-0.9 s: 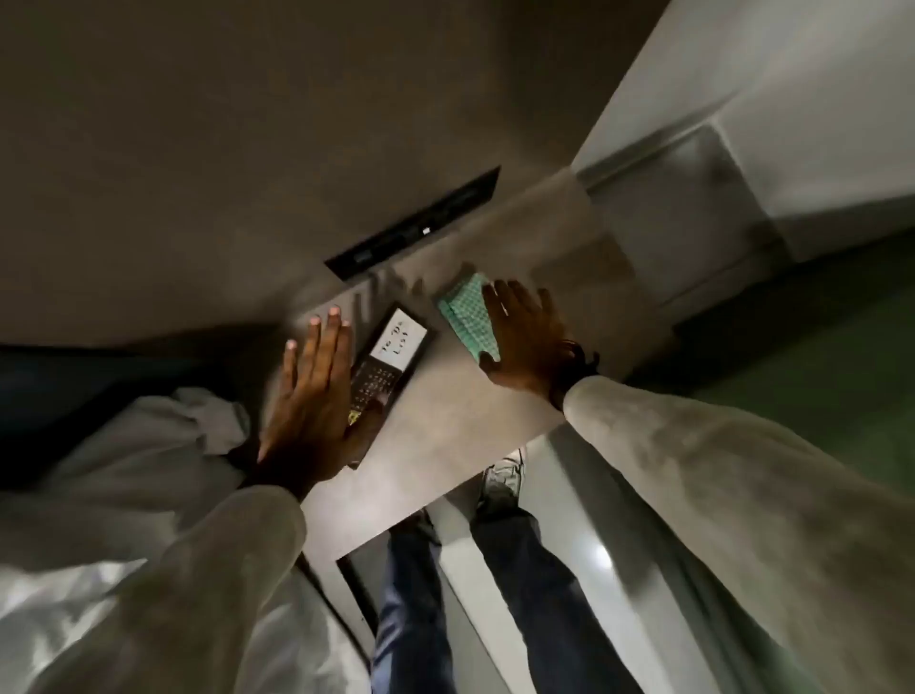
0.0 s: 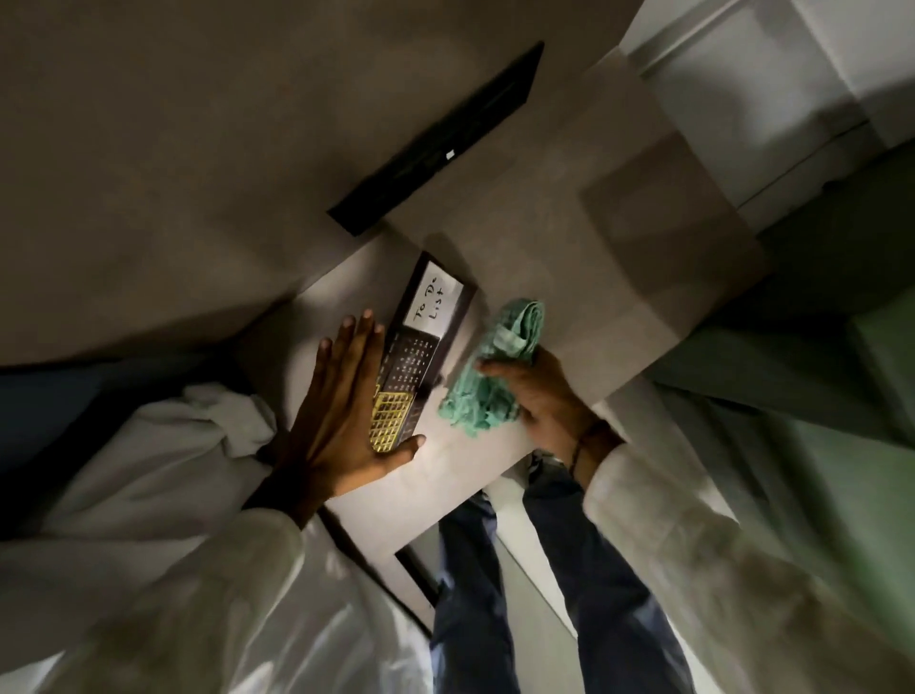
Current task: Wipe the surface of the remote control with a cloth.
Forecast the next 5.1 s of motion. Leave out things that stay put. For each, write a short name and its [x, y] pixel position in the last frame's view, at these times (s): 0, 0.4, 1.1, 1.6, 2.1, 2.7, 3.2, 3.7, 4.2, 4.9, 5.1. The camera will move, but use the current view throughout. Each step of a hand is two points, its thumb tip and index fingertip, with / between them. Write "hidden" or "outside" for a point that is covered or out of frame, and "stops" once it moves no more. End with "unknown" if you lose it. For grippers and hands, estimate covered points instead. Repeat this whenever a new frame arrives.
green checkered cloth: [495, 366] [441, 368] [429, 365] [422, 359] [425, 339] [426, 329] [430, 324] [438, 329] [416, 315] [447, 299] [552, 222]
dark remote-like desk calendar with To Do List label: [412, 358] [410, 355] [408, 347] [409, 343] [405, 341] [405, 336] [404, 334] [408, 336] [403, 328] stops
left hand: [418, 442]/[374, 328] [418, 435]/[380, 323] [419, 427]/[377, 320] [422, 427]/[373, 318] [426, 425]/[372, 318] [435, 418]/[369, 313] [434, 416]/[366, 310] [442, 418]/[370, 313] [439, 410]/[365, 308] [434, 399]/[355, 299] [434, 403]/[364, 300]
right hand: [474, 370]/[485, 348] [428, 376]/[437, 356] [410, 371]/[422, 359] [402, 364]/[418, 356] [410, 348]/[421, 344] [412, 338]/[418, 337] [420, 332]/[421, 331] [431, 336]/[435, 340] [414, 325]/[415, 327] [441, 319]/[435, 305] [565, 260]/[560, 215]

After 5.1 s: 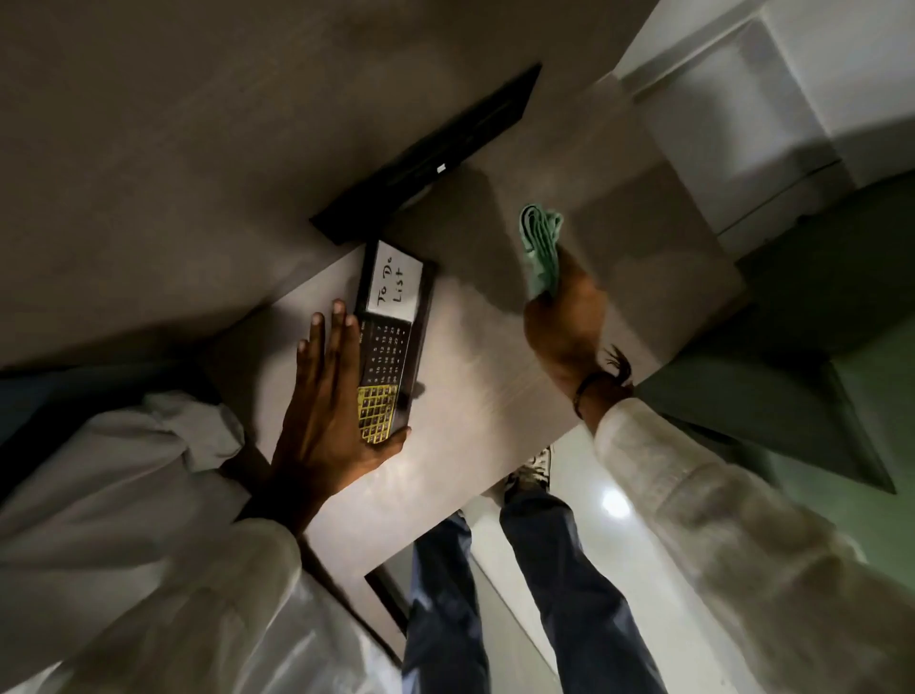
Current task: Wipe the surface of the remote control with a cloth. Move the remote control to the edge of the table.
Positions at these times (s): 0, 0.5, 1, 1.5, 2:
dark remote-like desk calendar with To Do List label: [387, 345] [381, 352] [377, 365] [353, 330] [343, 319]
left hand: [411, 428]/[344, 320] [400, 427]/[317, 335] [289, 436]/[361, 436] [213, 350]/[277, 343] [213, 342]/[275, 334]
right hand: [551, 290]/[548, 245] [459, 293]/[484, 245] [360, 240]/[385, 273] [427, 227]/[426, 271] [411, 227]/[412, 260]

